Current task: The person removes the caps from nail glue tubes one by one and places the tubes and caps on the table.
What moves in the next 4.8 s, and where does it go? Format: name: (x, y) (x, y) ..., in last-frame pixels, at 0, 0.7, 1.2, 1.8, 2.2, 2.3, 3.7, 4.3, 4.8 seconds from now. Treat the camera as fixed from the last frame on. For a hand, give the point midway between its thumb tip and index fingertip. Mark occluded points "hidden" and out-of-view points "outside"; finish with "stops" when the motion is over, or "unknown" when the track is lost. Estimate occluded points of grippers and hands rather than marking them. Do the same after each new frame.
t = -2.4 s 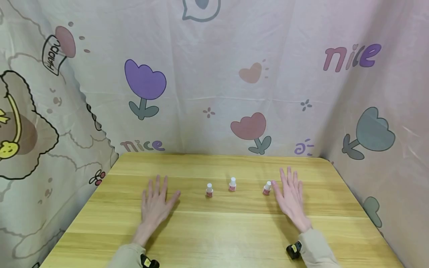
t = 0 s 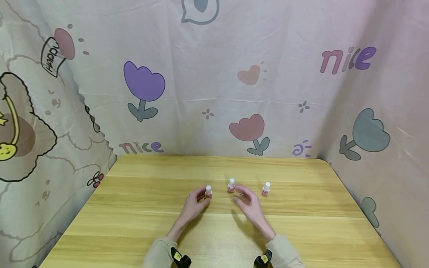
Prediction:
small nail glue bottle with pink label: (208, 194) (210, 196) (214, 198) (219, 201) stops
white glue cap with brush: (208, 188) (211, 191) (214, 193) (219, 196) stops
left hand: (206, 196) (209, 199) (212, 202) (217, 206) (218, 207) stops
right hand: (230, 195) (229, 196) (227, 197) (223, 199) (219, 199) (217, 200) (215, 204) stops

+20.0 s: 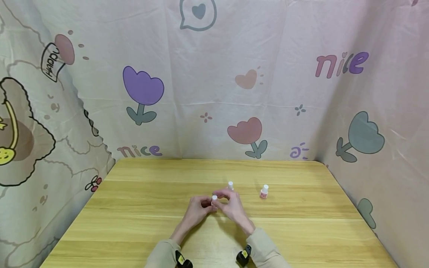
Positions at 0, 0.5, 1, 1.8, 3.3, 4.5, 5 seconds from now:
right hand: (208, 200) (208, 200) (208, 201) (209, 200) (210, 200) (213, 196) (215, 195)

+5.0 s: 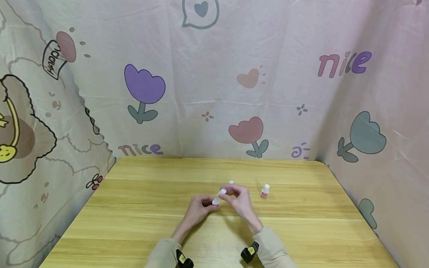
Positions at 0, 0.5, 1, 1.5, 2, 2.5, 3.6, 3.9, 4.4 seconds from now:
small nail glue bottle with pink label: (215, 203) (215, 203) (215, 203) (215, 204) (214, 204) (211, 204) (203, 200) (200, 198) (197, 195)
white glue cap with brush: (222, 193) (225, 190) (229, 187) (231, 186) (231, 187) (228, 189) (219, 195) (215, 194) (208, 195)
left hand: (215, 208) (215, 208) (214, 208) (214, 209) (213, 208) (210, 208) (201, 204) (198, 202) (195, 199)
right hand: (216, 194) (220, 191) (224, 188) (227, 186) (226, 188) (223, 191) (213, 197) (209, 198) (202, 199)

